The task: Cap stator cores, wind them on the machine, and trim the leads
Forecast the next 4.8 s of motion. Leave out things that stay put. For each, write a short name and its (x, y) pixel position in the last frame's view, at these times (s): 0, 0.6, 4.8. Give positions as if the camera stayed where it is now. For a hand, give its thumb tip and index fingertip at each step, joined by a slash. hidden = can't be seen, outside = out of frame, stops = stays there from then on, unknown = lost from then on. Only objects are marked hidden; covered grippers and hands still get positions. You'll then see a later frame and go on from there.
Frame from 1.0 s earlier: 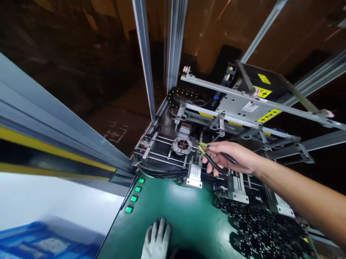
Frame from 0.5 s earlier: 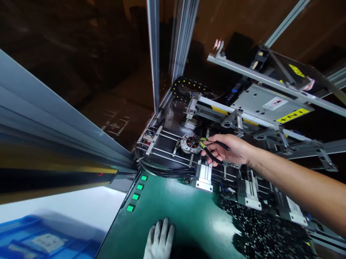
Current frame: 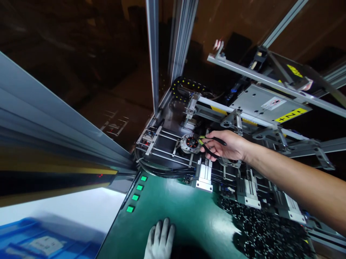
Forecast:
yellow and black wire cutters: (208, 145) (269, 165) outside
right hand: (205, 139)/(203, 141) (267, 161)/(265, 166) outside/(278, 249)

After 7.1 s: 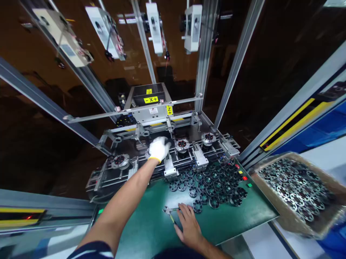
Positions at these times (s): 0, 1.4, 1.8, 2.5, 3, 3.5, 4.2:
copper-wound stator: (120, 160) (120, 160) (120, 160) (117, 167) (114, 174) (130, 238) hidden
copper-wound stator: (153, 152) (153, 152) (153, 152) (153, 152) (153, 152) (155, 152) (148, 216)
left hand: (169, 145)/(165, 141) (212, 133)/(208, 133) (183, 181)/(180, 185) (126, 157)/(122, 156) (115, 185)/(116, 186) (124, 251)/(133, 237) (131, 209)/(132, 199)
right hand: (176, 224)/(175, 211) (171, 229)/(173, 212) (179, 230)/(177, 215) (192, 225)/(188, 210) (168, 183)/(164, 176) (154, 154)/(153, 149) (151, 225)/(147, 219)

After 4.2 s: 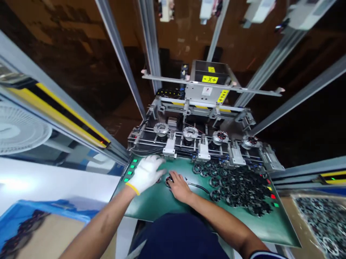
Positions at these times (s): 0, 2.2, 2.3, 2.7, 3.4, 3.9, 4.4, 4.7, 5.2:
copper-wound stator: (220, 136) (145, 191) (147, 190) (155, 189) (167, 192) (155, 191) stops
copper-wound stator: (251, 142) (245, 144) (231, 157) (169, 193) stops
black-capped stator core: (215, 196) (215, 196) (215, 196) (215, 196) (217, 195) (194, 193) (161, 125) stops
left hand: (166, 169)/(166, 162) (145, 193)/(145, 192) unknown
right hand: (171, 188)/(168, 182) (241, 152)/(240, 151) (229, 165)/(225, 164) (171, 198)/(168, 198) (216, 200)/(213, 199) (198, 197)/(192, 198) (158, 131)/(160, 130) (161, 130)/(161, 129) (161, 130)/(161, 128)

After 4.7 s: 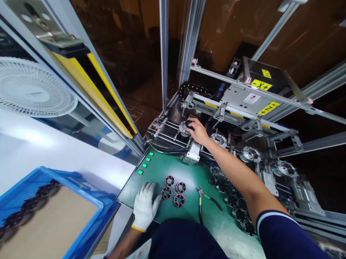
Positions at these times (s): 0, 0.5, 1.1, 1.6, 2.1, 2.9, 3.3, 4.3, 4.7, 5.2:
black-capped stator core: hidden hidden hidden (238, 204) (235, 201) (226, 137) (221, 138) stops
right hand: (186, 129)/(187, 128) (185, 129)/(185, 127) (193, 135)/(184, 128) (210, 208)/(204, 199) (232, 206)/(228, 202) (222, 142)/(219, 140) (219, 142)/(218, 140) (216, 183)/(209, 172) (244, 228)/(241, 220) (238, 213)/(233, 215)

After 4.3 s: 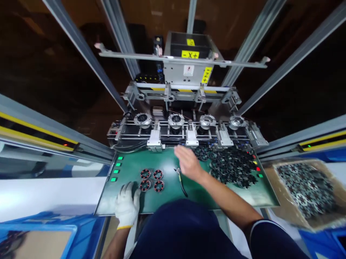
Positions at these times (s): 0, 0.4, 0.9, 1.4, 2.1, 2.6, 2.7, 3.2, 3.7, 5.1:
black-capped stator core: (214, 173) (214, 173) (213, 174) (208, 114) (208, 117) (207, 117) (207, 117) (207, 119) (205, 120) hidden
left hand: (137, 190)/(133, 183) (139, 188)/(135, 182) (138, 189)/(134, 183) (136, 189)/(134, 183) (136, 189)/(134, 183) (136, 189)/(134, 184) (136, 189)/(134, 183) (135, 189)/(134, 184) (135, 189)/(134, 184) (213, 128)/(210, 119)
right hand: (181, 158)/(172, 152) (217, 183)/(215, 177) (209, 174)/(207, 177) (210, 117)/(209, 116) (208, 121)/(206, 120) (209, 121)/(206, 121) (209, 121)/(206, 121) (210, 125)/(206, 120) (207, 128)/(204, 122) (238, 197)/(238, 190)

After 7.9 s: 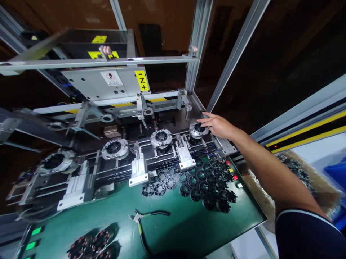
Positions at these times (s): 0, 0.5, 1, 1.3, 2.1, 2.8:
right hand: (210, 127)/(197, 128) (211, 135)/(199, 130) (241, 204)/(239, 192) (227, 197)/(231, 190) (236, 193)/(236, 183) unknown

